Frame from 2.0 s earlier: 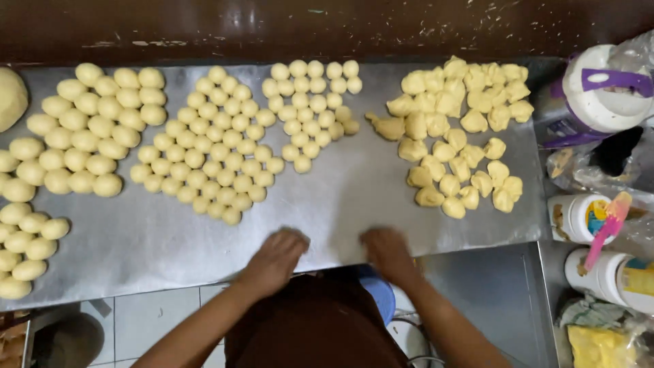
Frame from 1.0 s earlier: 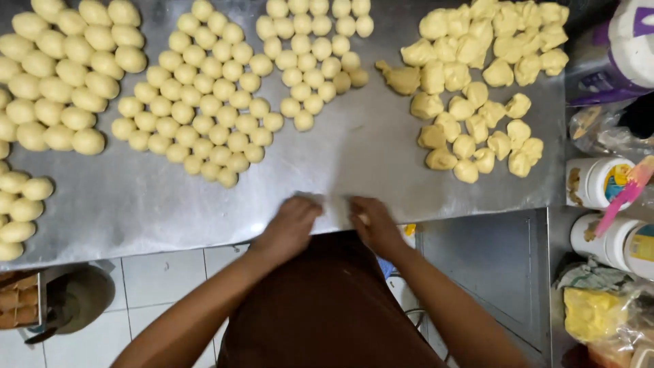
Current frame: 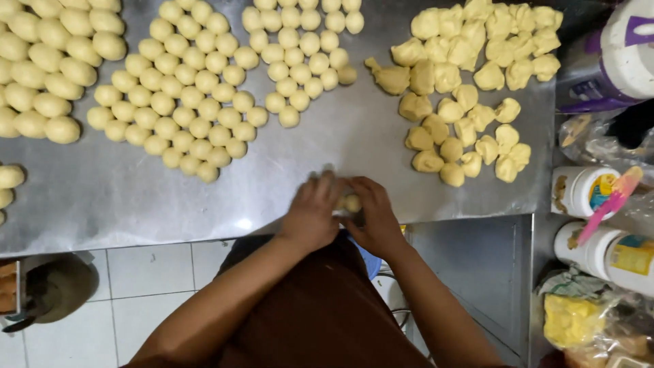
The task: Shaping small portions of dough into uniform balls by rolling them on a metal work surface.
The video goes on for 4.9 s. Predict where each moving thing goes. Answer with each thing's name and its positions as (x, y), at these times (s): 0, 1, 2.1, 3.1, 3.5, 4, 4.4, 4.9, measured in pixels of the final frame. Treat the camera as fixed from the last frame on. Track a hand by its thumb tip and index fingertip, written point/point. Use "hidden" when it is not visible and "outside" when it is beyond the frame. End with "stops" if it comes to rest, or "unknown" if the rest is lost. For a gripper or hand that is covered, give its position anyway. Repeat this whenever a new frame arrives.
small dough ball: (353, 203) (373, 21) stops
small dough ball: (338, 203) outside stops
yellow dough portion: (391, 79) (392, 74) (315, 233) hidden hidden (348, 215) (364, 214) (355, 203)
left hand: (336, 218)/(344, 180) (290, 209)/(283, 183) (314, 208)/(320, 220) (298, 188)/(302, 172) (310, 171)/(313, 159) (302, 221)/(317, 204) (296, 217)/(304, 203) (332, 210)/(342, 182)
right hand: (339, 221)/(349, 184) (414, 69)/(410, 62) (313, 243)/(333, 230) (370, 188)/(370, 178) (351, 173)/(350, 152) (338, 215)/(337, 198) (356, 209)/(354, 199) (363, 224)/(382, 190)

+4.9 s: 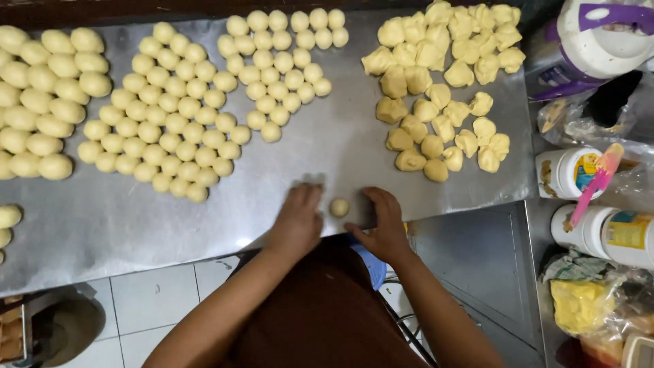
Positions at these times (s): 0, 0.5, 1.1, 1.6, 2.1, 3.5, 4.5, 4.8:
yellow dough portion: (339, 208) (352, 152) (345, 54) stops
small dough ball: hidden (338, 151) (328, 56) stops
yellow dough portion: (391, 109) (391, 109) (391, 109) (389, 109) (282, 237) hidden (368, 207) (356, 205)
left hand: (317, 216)/(324, 187) (285, 220)/(273, 194) (279, 211)/(273, 189) (279, 215)/(274, 195) (279, 237)/(293, 226) (294, 190)/(295, 175) (298, 202)/(301, 191) (307, 211)/(309, 182)
right hand: (349, 227)/(364, 192) (348, 160)/(339, 145) (435, 70)/(427, 69) (384, 117)/(395, 97) (281, 245)/(264, 224) (357, 185)/(356, 176) (354, 201)/(357, 195) (364, 221)/(380, 189)

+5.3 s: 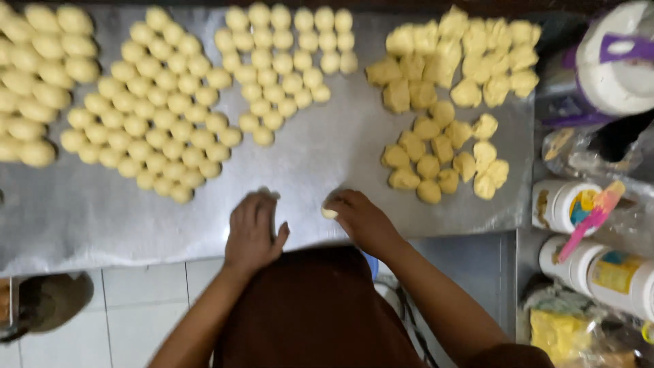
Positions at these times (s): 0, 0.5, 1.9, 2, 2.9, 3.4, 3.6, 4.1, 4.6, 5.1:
yellow dough portion: (329, 212) (346, 86) stops
yellow dough portion: (396, 96) (396, 96) (296, 251) (303, 244) hidden hidden hidden (336, 226) (321, 226) (354, 106)
left hand: (285, 225)/(274, 199) (280, 224)/(273, 204) (310, 244)/(310, 245) (307, 244)/(300, 229) (283, 197)/(285, 182) (300, 240)/(312, 228) (290, 197)/(298, 187) (305, 222)/(310, 208) (291, 233)/(286, 200) (278, 228)/(273, 207)
right hand: (337, 219)/(327, 206) (339, 104)/(336, 78) (304, 258)/(304, 248) (301, 256)/(309, 226) (327, 202)/(333, 183) (316, 233)/(313, 216) (329, 205)/(331, 185) (322, 240)/(333, 208) (326, 233)/(317, 221) (348, 116)/(343, 103)

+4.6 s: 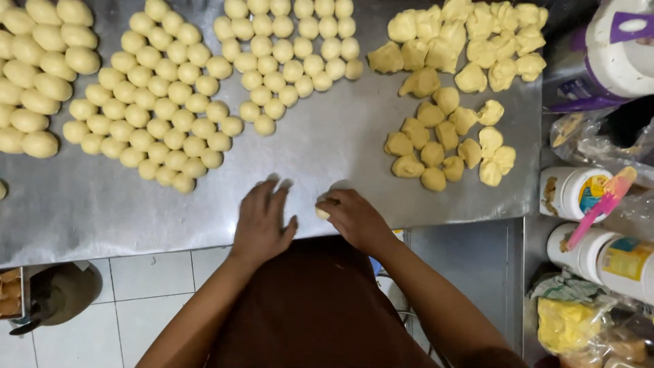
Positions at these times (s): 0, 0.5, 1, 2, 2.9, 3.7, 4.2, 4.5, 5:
yellow dough portion: (323, 212) (357, 90) stops
yellow dough portion: (386, 58) (386, 58) (381, 69) (324, 224) hidden hidden (348, 220) (335, 209) (317, 205)
left hand: (293, 218)/(288, 185) (280, 214)/(275, 192) (276, 214)/(272, 196) (314, 219)/(308, 204) (282, 182)/(289, 166) (303, 194)/(305, 197) (280, 211)/(283, 207) (293, 208)/(296, 185) (283, 217)/(276, 187)
right hand: (328, 218)/(319, 206) (350, 99)/(345, 85) (391, 88)/(378, 58) (316, 237)/(325, 211) (337, 183)/(336, 167) (304, 186)/(302, 172) (332, 212)/(331, 206) (320, 224)/(334, 194) (323, 213)/(312, 201)

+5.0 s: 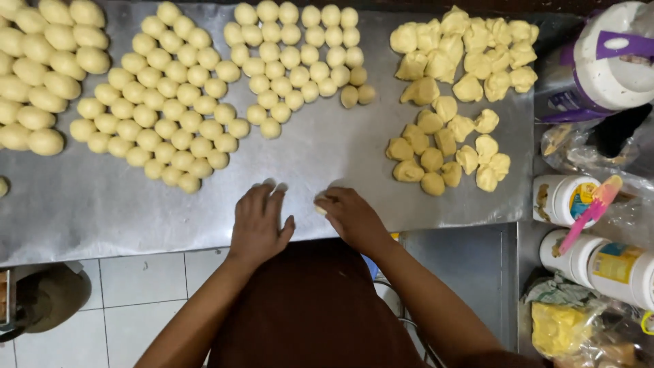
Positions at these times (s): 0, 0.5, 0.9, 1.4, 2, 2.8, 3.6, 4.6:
yellow dough portion: (321, 208) (327, 149) (332, 103) stops
yellow dough portion: (420, 91) (420, 91) (419, 88) (384, 134) (409, 86) (407, 93) stops
yellow dough portion: (468, 89) (468, 89) (468, 89) (468, 89) (468, 89) (326, 200) (276, 230) hidden
yellow dough portion: (496, 86) (496, 86) (496, 86) (496, 86) (496, 86) (496, 86) (378, 178) hidden
left hand: (289, 218)/(283, 188) (283, 213)/(277, 192) (282, 214)/(282, 194) (290, 217)/(285, 200) (310, 213)/(309, 195) (378, 197)/(380, 185) (287, 233)/(293, 218) (296, 191)/(292, 178)
right hand: (327, 214)/(317, 203) (333, 109)/(324, 98) (403, 94)/(438, 82) (387, 144)/(394, 124) (420, 87)/(425, 84) (386, 195)/(379, 180) (384, 199)/(387, 182) (313, 187)/(321, 176)

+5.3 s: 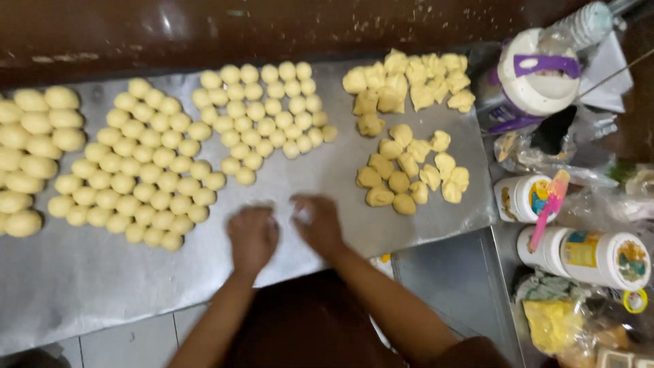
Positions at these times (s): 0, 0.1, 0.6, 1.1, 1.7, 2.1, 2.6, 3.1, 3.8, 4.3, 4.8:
yellow dough portion: (370, 125) (370, 125) (370, 125) (370, 125) (370, 125) (370, 125) (310, 197) (271, 252) hidden hidden hidden
yellow dough portion: hidden hidden hidden (292, 238) (412, 159) (440, 152) (474, 144) stops
yellow dough portion: (302, 215) (305, 246) (320, 230) (316, 238) (423, 150) (468, 124) stops
yellow dough portion: (365, 102) (365, 102) (365, 102) (365, 102) (365, 102) (365, 102) (365, 102) (361, 107) (332, 240) (327, 248) (322, 256)
left hand: (271, 221)/(272, 212) (286, 255)/(295, 242) (263, 234)/(264, 224) (293, 249)/(293, 222) (272, 257)/(259, 234) (272, 258)/(261, 236) (301, 253)/(267, 218) (281, 254)/(278, 242) (248, 268)/(252, 262) (278, 221)/(272, 209) (276, 268)/(282, 256)
right hand: (293, 219)/(294, 206) (294, 248)/(291, 236) (311, 226)/(311, 221) (325, 255)/(336, 225) (420, 166)/(436, 148) (453, 121)/(480, 112) (314, 210)/(310, 184) (360, 116)/(366, 93) (334, 242)/(334, 230) (298, 211)/(300, 192) (316, 256)/(312, 245)

